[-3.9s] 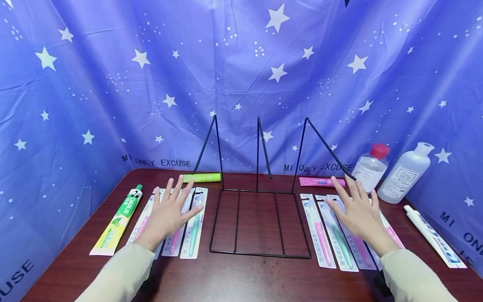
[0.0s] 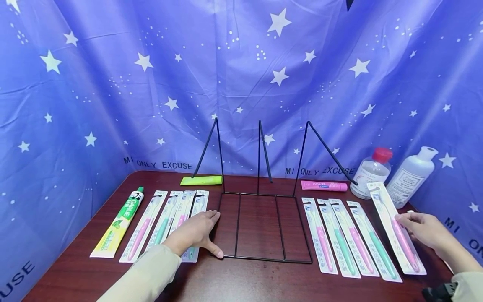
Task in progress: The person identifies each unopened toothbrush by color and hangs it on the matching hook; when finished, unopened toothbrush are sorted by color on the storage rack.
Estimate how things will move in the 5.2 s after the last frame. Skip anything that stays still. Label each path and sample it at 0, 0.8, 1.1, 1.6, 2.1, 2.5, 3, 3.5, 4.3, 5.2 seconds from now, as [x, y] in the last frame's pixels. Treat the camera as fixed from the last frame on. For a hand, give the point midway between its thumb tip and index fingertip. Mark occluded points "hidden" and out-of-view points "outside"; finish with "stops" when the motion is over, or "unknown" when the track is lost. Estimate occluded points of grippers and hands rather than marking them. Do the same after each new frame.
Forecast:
packaged pink toothbrush: [395, 227] [372, 211] [373, 208] [374, 236] [356, 235] [344, 222] [327, 201] [315, 181] [306, 162] [303, 153]
right hand: [403, 221] [384, 211] [386, 213] [387, 235] [371, 239] [359, 229] [340, 208] [327, 187] [317, 165] [331, 158]

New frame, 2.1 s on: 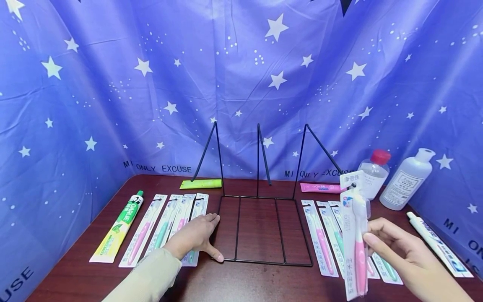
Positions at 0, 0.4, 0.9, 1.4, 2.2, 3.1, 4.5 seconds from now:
packaged pink toothbrush: [355, 236] [343, 223] [326, 202] [314, 183] [305, 164] [302, 156] [302, 156]
right hand: [370, 240] [358, 230] [338, 209] [326, 189] [315, 167] [329, 160] [379, 230]

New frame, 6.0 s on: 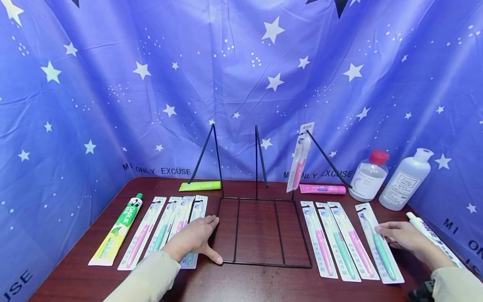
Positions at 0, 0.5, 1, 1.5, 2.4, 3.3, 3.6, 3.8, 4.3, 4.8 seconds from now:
packaged green toothbrush: [379, 242] [388, 236] [382, 225] [365, 213] [355, 231] [278, 234] [271, 230] [267, 220] [264, 195] [259, 172]
right hand: [383, 231] [391, 225] [390, 214] [380, 208] [373, 233] [296, 233] [286, 227] [281, 219] [273, 192] [268, 168]

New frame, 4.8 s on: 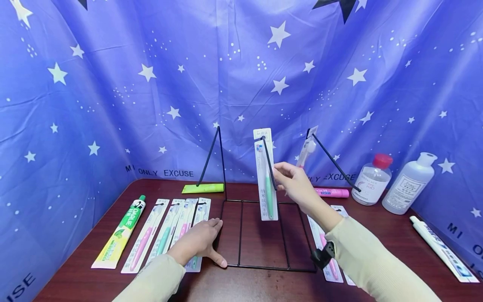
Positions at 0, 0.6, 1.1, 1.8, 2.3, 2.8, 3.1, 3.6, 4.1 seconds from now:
packaged green toothbrush: [266, 174] [261, 165] [261, 162] stops
packaged pink toothbrush: [340, 212] [340, 212] [340, 212] [340, 212] [340, 212] [340, 212] [340, 212] [340, 212] [360, 242]
right hand: [273, 171] [267, 164] [267, 164] [271, 162] [300, 181] [357, 202] [367, 220] [361, 229] [359, 232]

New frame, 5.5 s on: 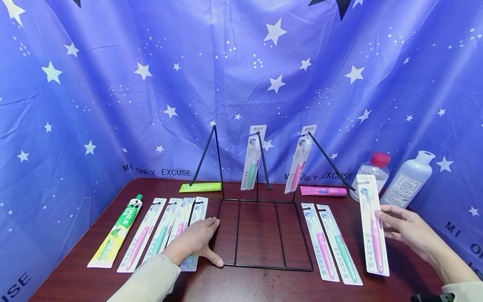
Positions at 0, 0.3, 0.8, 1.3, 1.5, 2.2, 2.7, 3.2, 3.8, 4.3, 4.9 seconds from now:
packaged pink toothbrush: [373, 225] [374, 219] [371, 218] [352, 230] [347, 227] [320, 191] [309, 173] [302, 167] stops
right hand: [382, 214] [386, 214] [387, 221] [366, 231] [360, 227] [331, 189] [319, 171] [311, 165] [319, 165] [353, 188] [347, 223]

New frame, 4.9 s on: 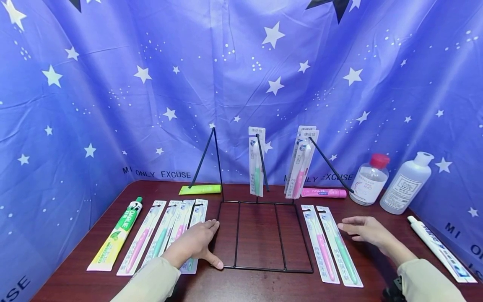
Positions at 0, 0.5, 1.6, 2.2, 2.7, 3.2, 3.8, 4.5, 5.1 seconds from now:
packaged green toothbrush: [339, 246] [337, 244] [345, 244] [363, 239] hidden hidden [282, 239] [265, 210] [255, 181]
right hand: [347, 225] [340, 232] [344, 230] [362, 222] [361, 223] [332, 237] [297, 233] [277, 202] [267, 173]

